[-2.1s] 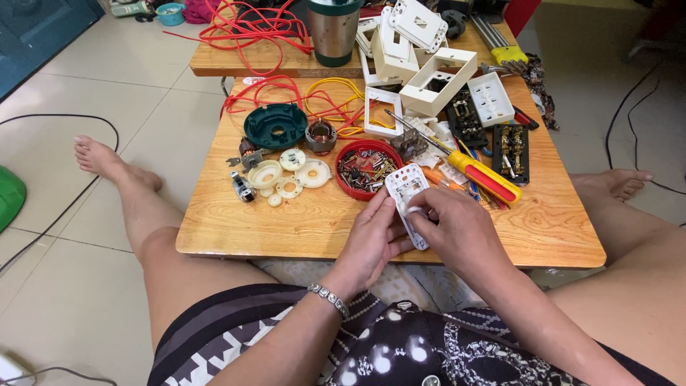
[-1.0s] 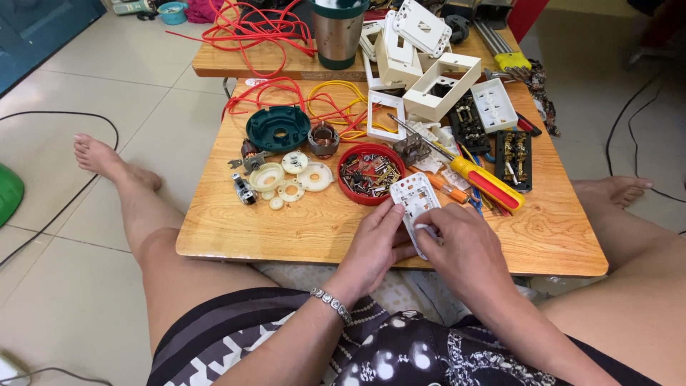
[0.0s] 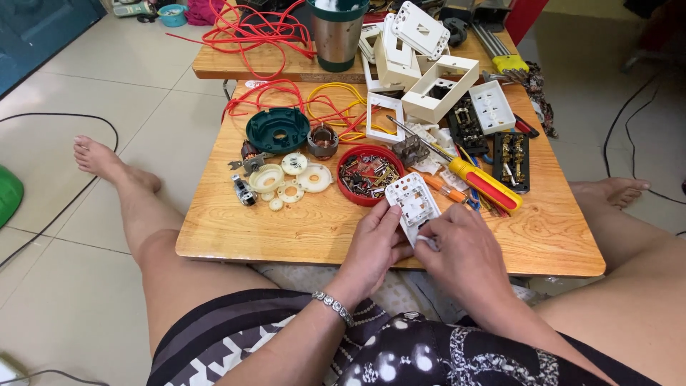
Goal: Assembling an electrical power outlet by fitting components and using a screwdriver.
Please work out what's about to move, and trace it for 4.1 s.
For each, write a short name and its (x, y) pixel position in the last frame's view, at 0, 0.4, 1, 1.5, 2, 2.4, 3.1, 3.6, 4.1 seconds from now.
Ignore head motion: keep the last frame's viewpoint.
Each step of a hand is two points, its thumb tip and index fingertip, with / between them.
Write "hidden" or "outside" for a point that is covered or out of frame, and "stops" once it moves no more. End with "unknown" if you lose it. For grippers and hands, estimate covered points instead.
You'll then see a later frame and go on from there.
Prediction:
small white cotton wad: (424, 238) (418, 229) (462, 212) (440, 218) (451, 205) (421, 203) (422, 199) (436, 198) (420, 200)
left hand: (396, 206)/(399, 191) (400, 206)/(400, 190) (399, 206)/(400, 192) (404, 211)/(405, 200) stops
right hand: (421, 246)/(427, 241) (420, 236)/(417, 228) (460, 220)/(460, 212) (447, 224)/(436, 215) (447, 215)/(443, 203) (427, 207)/(420, 197) (425, 202)/(429, 199) (432, 205)/(436, 199) (430, 212)/(420, 200)

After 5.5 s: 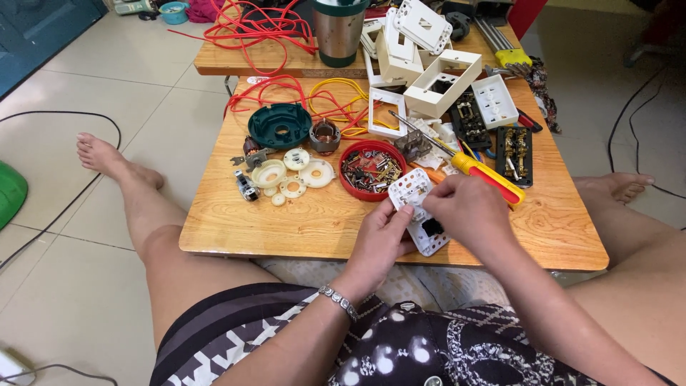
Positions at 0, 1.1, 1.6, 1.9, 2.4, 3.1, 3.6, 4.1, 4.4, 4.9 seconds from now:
white electrical outlet plate: (418, 211) (429, 215) (417, 213) (418, 215) (420, 215) (421, 221) (418, 223) (420, 221) (430, 210) (442, 222)
left hand: (408, 207)/(408, 194) (415, 212)/(417, 200) (401, 203)/(411, 196) (402, 203)/(409, 196) (401, 203)/(408, 195) (403, 202)/(409, 195) (404, 202)/(409, 195) (407, 209)/(402, 190) (423, 200)/(418, 181) (416, 232)/(443, 225)
right hand: (431, 205)/(434, 204) (445, 206)/(449, 208) (419, 210)/(419, 202) (426, 212)/(415, 211) (432, 215)/(421, 215) (430, 218)/(426, 219) (420, 215)/(418, 212) (479, 196)/(476, 194) (482, 200)/(478, 181) (475, 203)/(473, 188)

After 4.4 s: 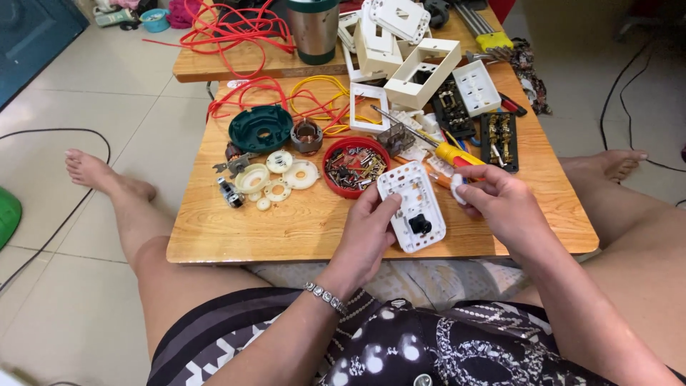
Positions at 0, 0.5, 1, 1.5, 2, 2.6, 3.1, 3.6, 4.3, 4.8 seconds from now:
white electrical outlet plate: (411, 206) (423, 217) (422, 222) (416, 215) (412, 214) (418, 214) (416, 213) stops
small white cotton wad: (458, 189) (452, 192) (436, 199) (409, 204) (397, 201) hidden hidden hidden hidden hidden
left hand: (402, 196)/(397, 177) (398, 228)/(424, 219) (434, 251)/(390, 207) (412, 234)/(396, 199) (409, 233)/(398, 199) (409, 231)/(394, 200) (409, 231)/(393, 201) (409, 230)/(394, 201) (406, 230)/(388, 200) (406, 228)/(386, 200)
right hand: (462, 191)/(457, 173) (455, 195)/(452, 181) (439, 208)/(440, 196) (416, 209)/(416, 205) (406, 205)/(402, 202) (433, 180)/(426, 181) (429, 184)/(420, 182) (429, 186)/(421, 183) (436, 196)/(433, 190) (456, 184)/(449, 181)

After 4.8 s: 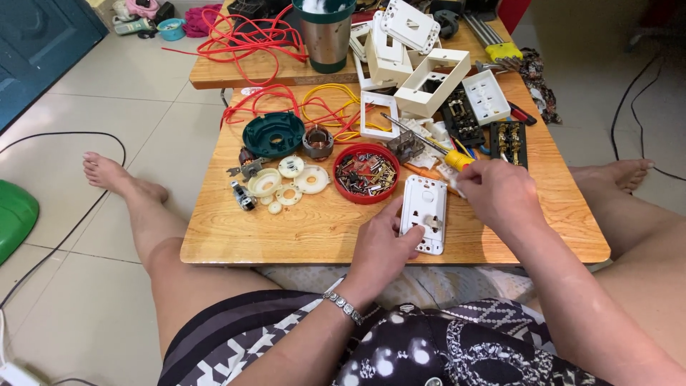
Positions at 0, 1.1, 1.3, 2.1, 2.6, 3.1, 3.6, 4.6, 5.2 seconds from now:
small white cotton wad: hidden (442, 201) (438, 222) (431, 203) (434, 221) (433, 206) (423, 208) (402, 214) (413, 234)
left hand: (418, 232)/(398, 203) (418, 231)/(393, 198) (419, 232)/(392, 199) (419, 231)/(394, 198) (419, 232)/(395, 199) (417, 233)/(394, 200) (418, 235)/(395, 199) (421, 234)/(405, 211) (419, 248)/(407, 205)
right hand: (468, 188)/(461, 185) (444, 203)/(443, 198) (442, 235)/(445, 225) (434, 202)/(436, 195) (435, 223)/(451, 210) (439, 210)/(439, 201) (429, 192)/(421, 184) (414, 214)/(408, 214) (423, 236)/(415, 232)

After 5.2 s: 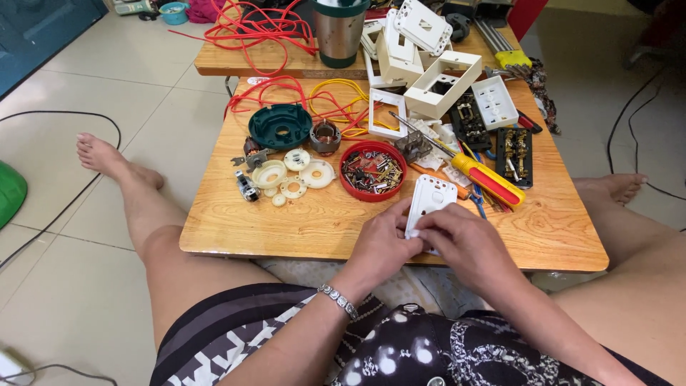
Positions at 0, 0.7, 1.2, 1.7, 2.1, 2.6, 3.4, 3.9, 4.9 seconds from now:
white electrical outlet plate: (431, 210) (427, 211) (426, 210) (420, 207) (415, 196) (401, 202) (398, 199) (391, 198) (391, 197)
small white cotton wad: (415, 233) (431, 245) (434, 238) (437, 232) (440, 227) (434, 217) (430, 216) (426, 209) (431, 209)
left hand: (420, 247)/(410, 204) (425, 252)/(404, 199) (429, 251)/(403, 195) (416, 227)/(408, 206) (415, 226)/(403, 195) (409, 238)/(396, 205) (410, 234)/(397, 203) (406, 231)/(395, 202) (409, 230)/(402, 205)
right hand: (424, 236)/(417, 231) (436, 249)/(439, 246) (433, 246)/(435, 246) (433, 241)/(441, 235) (443, 221)/(447, 221) (438, 220)/(439, 212) (434, 214)/(431, 220) (428, 217)/(427, 213) (427, 217)/(433, 206)

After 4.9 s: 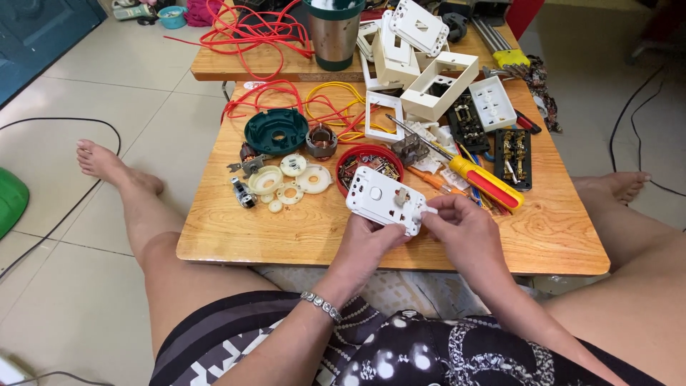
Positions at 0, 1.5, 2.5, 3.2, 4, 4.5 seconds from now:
white electrical outlet plate: (386, 200) (387, 202) (390, 204) (398, 210) (397, 208) (392, 205)
right hand: (423, 220)/(429, 209) (424, 212)/(426, 203) (422, 215)/(418, 222) (424, 223)/(420, 225) (420, 221)/(419, 223) (427, 216)/(421, 217)

